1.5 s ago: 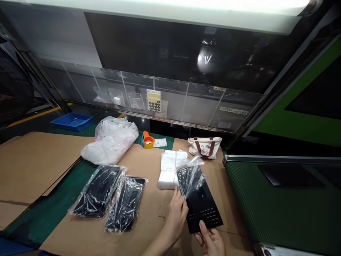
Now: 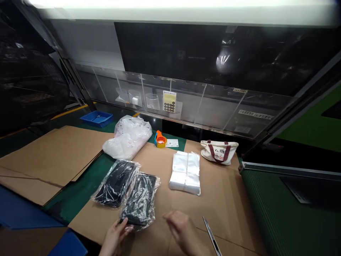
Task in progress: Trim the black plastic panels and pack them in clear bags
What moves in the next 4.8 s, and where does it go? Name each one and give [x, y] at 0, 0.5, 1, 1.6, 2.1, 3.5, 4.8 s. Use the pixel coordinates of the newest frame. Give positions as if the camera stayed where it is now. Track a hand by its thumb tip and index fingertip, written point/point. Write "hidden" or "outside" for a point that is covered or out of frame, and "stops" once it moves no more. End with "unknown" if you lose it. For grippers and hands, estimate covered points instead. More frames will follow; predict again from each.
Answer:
black plastic panel: [140, 200] [155, 186] stops
clear plastic bag: [141, 200] [157, 185] stops
black plastic panel: [313, 191] [283, 188] [251, 184] [226, 219] [218, 233] [210, 240] [217, 209]
silver utility knife: [212, 237] [212, 237] [212, 237] [216, 237] [216, 206] [214, 223] hidden

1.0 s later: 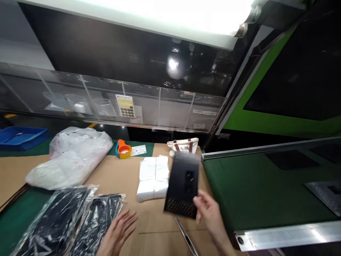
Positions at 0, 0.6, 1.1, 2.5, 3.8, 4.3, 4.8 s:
black plastic panel: [183, 184] hidden outside hidden [111, 241] [133, 197] [183, 201]
silver utility knife: [186, 237] [187, 237] [165, 214] [160, 235] hidden hidden [185, 229]
right hand: [198, 199]/[198, 194] [181, 227]/[180, 228] [170, 231]/[156, 217] [173, 250]/[159, 232] [190, 240]/[176, 230] [202, 223]/[190, 211] [212, 221]/[205, 212]

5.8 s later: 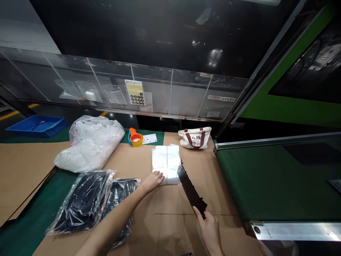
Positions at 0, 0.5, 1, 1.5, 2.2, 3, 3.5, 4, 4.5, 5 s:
black plastic panel: [191, 190] [177, 192] [171, 204] [172, 194] [194, 178] [129, 214] [104, 228] [113, 204] [118, 185] [118, 185]
clear plastic bag: [166, 169] [164, 172] [163, 176] [163, 180] [193, 176] [130, 212] [105, 225] [114, 203] [119, 185] [119, 185]
left hand: [161, 178]/[161, 181] [160, 165]/[160, 168] [159, 174]/[161, 177] [163, 184]/[168, 177] [188, 203]/[196, 194] [117, 219]/[123, 208] [113, 243]/[111, 222] [126, 203]/[127, 194] [154, 170]/[156, 163] [153, 166]/[153, 164]
right hand: [196, 209]/[195, 213] [182, 210]/[181, 213] [188, 214]/[186, 215] [178, 207]/[177, 207] [189, 203]/[186, 205] [160, 223]/[144, 218] [111, 209]/[108, 209] [158, 175]/[155, 175] [172, 163]/[172, 160] [177, 163]/[179, 162]

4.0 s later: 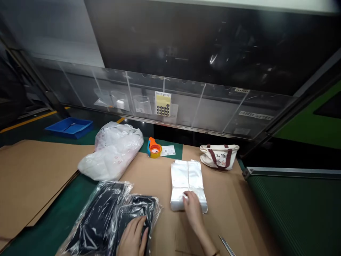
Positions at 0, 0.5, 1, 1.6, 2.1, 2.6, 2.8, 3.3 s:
black plastic panel: [133, 228] [139, 204] stops
clear plastic bag: [134, 226] [139, 204] stops
left hand: [148, 230]/[149, 217] [177, 189]/[178, 181] [175, 183]/[174, 181] [179, 182]/[178, 179] [182, 176]/[178, 175] [181, 180]/[178, 176] [182, 182]/[178, 179] [182, 175]/[181, 176]
right hand: [183, 198]/[180, 196] [196, 183]/[196, 178] [203, 184]/[203, 183] [206, 184]/[202, 184] [200, 180]/[194, 183] [198, 185]/[197, 182] [199, 187]/[198, 185] [197, 180]/[196, 185]

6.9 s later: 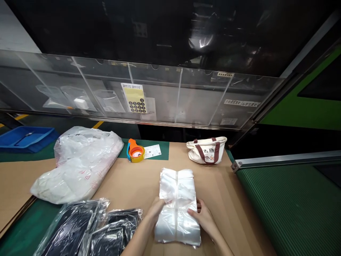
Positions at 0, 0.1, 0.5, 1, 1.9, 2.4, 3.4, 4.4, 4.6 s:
left hand: [173, 202]/[174, 197] [173, 202]/[174, 197] [173, 201]/[173, 194] [170, 200]/[162, 185] [170, 174]/[174, 170] [177, 175]/[179, 167] [158, 206]/[161, 205] [163, 198]/[161, 195] [163, 199]/[162, 195]
right hand: [190, 210]/[196, 198] [191, 208]/[197, 192] [184, 186]/[182, 182] [185, 179]/[181, 172] [185, 170]/[182, 168] [185, 181]/[183, 174] [199, 210]/[198, 212] [196, 200]/[199, 204] [195, 201]/[199, 203]

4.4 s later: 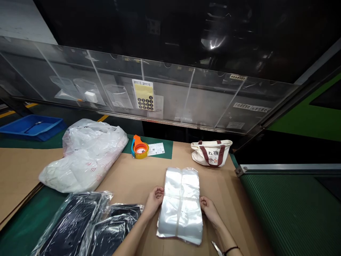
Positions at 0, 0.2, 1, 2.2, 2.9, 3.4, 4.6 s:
tied bundle of clear bags: [181, 203] [181, 204] [182, 204] [183, 204] [181, 206] [183, 204] outside
left hand: [165, 195]/[163, 193] [165, 196]/[164, 192] [164, 197]/[164, 188] [163, 194]/[168, 196] [173, 219]/[172, 221] [170, 213]/[174, 213] outside
right hand: [197, 201]/[200, 205] [197, 201]/[201, 204] [200, 196]/[199, 191] [200, 194]/[198, 196] [198, 219]/[192, 220] outside/[291, 242] unknown

